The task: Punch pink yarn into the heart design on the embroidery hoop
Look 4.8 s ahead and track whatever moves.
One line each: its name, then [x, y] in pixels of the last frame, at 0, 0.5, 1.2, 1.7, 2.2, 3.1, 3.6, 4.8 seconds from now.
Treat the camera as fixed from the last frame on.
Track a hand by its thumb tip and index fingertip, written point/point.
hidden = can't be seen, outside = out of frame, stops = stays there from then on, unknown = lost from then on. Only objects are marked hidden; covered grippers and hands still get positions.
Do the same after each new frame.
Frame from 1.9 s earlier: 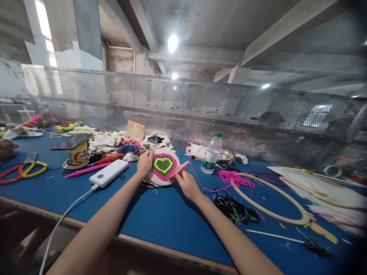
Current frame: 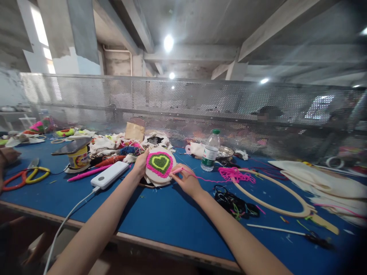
embroidery hoop with heart design: [160, 166] [163, 168] [162, 164] [165, 165] [164, 171] [165, 170] [165, 171] [163, 174]
pink punch needle: [177, 171] [178, 166] [188, 173] [179, 175] [181, 176] [186, 169] [185, 168] [180, 172]
left hand: [151, 149]/[156, 153] [155, 149]/[159, 156] [150, 146]/[156, 152] [155, 147]/[161, 150] [157, 152]/[156, 160] [157, 152]/[157, 160] stops
right hand: [171, 175]/[172, 177] [170, 173]/[172, 175] [176, 171]/[180, 177] [171, 172]/[173, 179] [171, 175]/[174, 182] [174, 171]/[179, 177] [177, 172]/[178, 176] [172, 169]/[165, 170]

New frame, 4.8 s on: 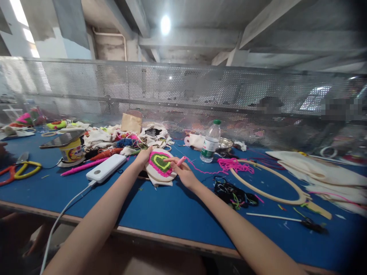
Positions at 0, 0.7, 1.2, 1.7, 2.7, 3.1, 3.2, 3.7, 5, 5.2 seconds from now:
embroidery hoop with heart design: [161, 165] [160, 150] [162, 152] [164, 163] [166, 169] stops
pink punch needle: [179, 163] [191, 169] [182, 170] [180, 169] [188, 162] [191, 162] [192, 162] [194, 162] [184, 167] [194, 161]
left hand: [154, 146]/[156, 153] [146, 139]/[152, 139] [149, 136]/[156, 138] [158, 144]/[160, 150] [162, 148]/[155, 156] [163, 148]/[155, 156] [163, 148]/[156, 157] [163, 149]/[156, 157] [161, 145]/[164, 153] [164, 147]/[159, 156]
right hand: [172, 161]/[164, 162] [179, 159]/[170, 151] [174, 161]/[170, 148] [167, 165]/[167, 165] [177, 154]/[181, 162] [180, 153]/[184, 163] [181, 153]/[185, 164] [186, 152]/[187, 164] [174, 161]/[174, 169] [187, 152]/[186, 162]

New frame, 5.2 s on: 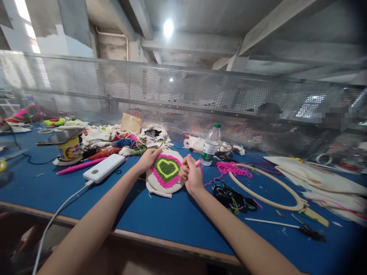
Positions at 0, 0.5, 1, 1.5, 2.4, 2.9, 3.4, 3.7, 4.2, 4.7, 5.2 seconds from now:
pink punch needle: [194, 164] [197, 166] [196, 164] [200, 165] [202, 164] [202, 161] [207, 162] [184, 170] [204, 157] [204, 159] [195, 163]
right hand: [188, 155]/[186, 165] [191, 155]/[189, 166] [188, 155]/[187, 166] [192, 155]/[190, 166] [195, 154]/[192, 165] [195, 151]/[193, 162] [201, 150]/[197, 161] [177, 161]/[178, 171] [198, 146]/[196, 158] [199, 148]/[196, 159] [188, 154]/[187, 165]

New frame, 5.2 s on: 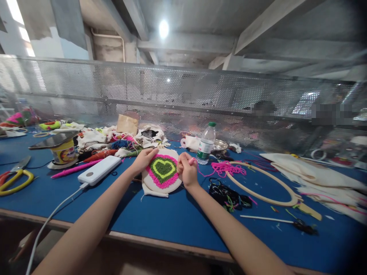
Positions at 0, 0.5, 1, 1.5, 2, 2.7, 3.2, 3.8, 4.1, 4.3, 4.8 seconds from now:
pink punch needle: [190, 162] [199, 160] [203, 160] [185, 163] [207, 157] [185, 164] [203, 159] [205, 161] [205, 162] [205, 161] [193, 161]
right hand: [182, 154]/[182, 164] [194, 150]/[191, 160] [200, 148]/[195, 158] [179, 155]/[179, 164] [203, 144]/[199, 154] [179, 155]/[179, 165] [198, 147]/[194, 158] [198, 148]/[195, 159] [199, 149]/[194, 160] [199, 149]/[194, 159] [185, 151]/[184, 162]

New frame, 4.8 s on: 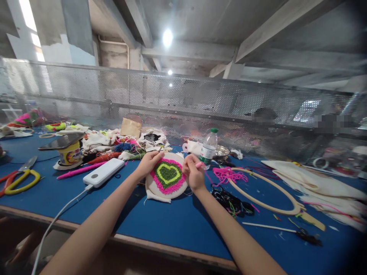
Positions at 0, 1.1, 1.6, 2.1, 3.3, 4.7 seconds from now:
embroidery hoop with heart design: [168, 175] [165, 176] [161, 165] [160, 170] stops
pink punch needle: [196, 166] [191, 166] [185, 170] [182, 172] [183, 171] [186, 170]
left hand: [165, 154]/[157, 161] [164, 155]/[157, 162] [150, 147]/[154, 151] [154, 153]/[152, 156] [154, 149]/[156, 150] [154, 150]/[155, 151]
right hand: [188, 156]/[187, 167] [183, 157]/[181, 164] [178, 162]/[176, 170] [172, 169]/[170, 179] [174, 168]/[176, 179] [177, 167]/[180, 178]

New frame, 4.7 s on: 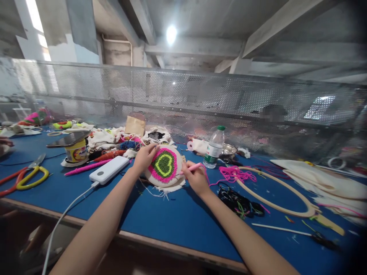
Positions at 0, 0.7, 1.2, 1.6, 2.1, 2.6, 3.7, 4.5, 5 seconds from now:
pink punch needle: [192, 168] [194, 166] [185, 170] [195, 165] [196, 165] [183, 170] [182, 167] [196, 165] [197, 164]
left hand: [159, 147]/[160, 148] [158, 147]/[157, 153] stops
right hand: [183, 165]/[186, 176] [186, 161]/[188, 173] [175, 166]/[180, 176] [185, 161]/[188, 171] [185, 162]/[187, 171] [175, 166]/[179, 174] [175, 165]/[179, 173] [185, 162]/[186, 168] [186, 160]/[187, 168]

